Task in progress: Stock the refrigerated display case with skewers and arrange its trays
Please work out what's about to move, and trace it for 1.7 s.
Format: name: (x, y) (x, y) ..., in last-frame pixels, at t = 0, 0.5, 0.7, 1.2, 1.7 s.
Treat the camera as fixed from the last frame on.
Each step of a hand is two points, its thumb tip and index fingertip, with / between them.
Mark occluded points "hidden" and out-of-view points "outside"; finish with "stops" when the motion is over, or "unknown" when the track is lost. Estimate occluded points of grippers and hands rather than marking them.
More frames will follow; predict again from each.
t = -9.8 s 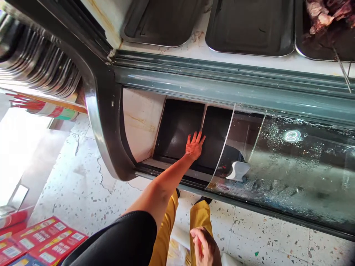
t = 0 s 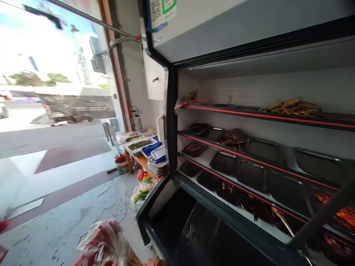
bunch of raw meat skewers: outside (175, 238) (181, 234) outside outside
clear plastic bag: outside (165, 227) (171, 225) (221, 244) (226, 265)

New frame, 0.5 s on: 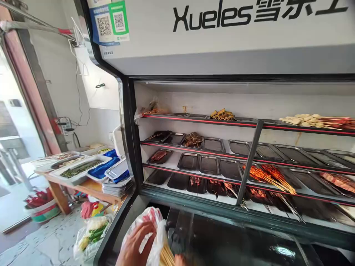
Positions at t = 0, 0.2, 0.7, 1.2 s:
bunch of raw meat skewers: (155, 238) (160, 235) (211, 229) (222, 218)
clear plastic bag: (143, 235) (148, 233) (193, 217) (198, 230)
left hand: (155, 244)/(158, 235) (166, 253)/(173, 234) (172, 229)/(176, 225) (174, 190)/(176, 190)

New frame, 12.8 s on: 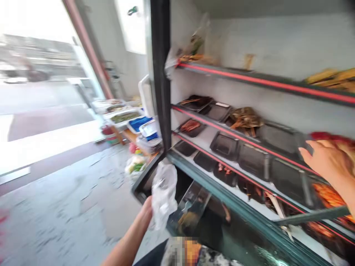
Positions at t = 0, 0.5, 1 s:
clear plastic bag: (164, 194) (181, 184) (159, 265)
left hand: (156, 196)/(158, 208) (176, 198)/(173, 191) outside/(154, 262)
right hand: (294, 144)/(297, 142) (181, 185)/(195, 162) outside

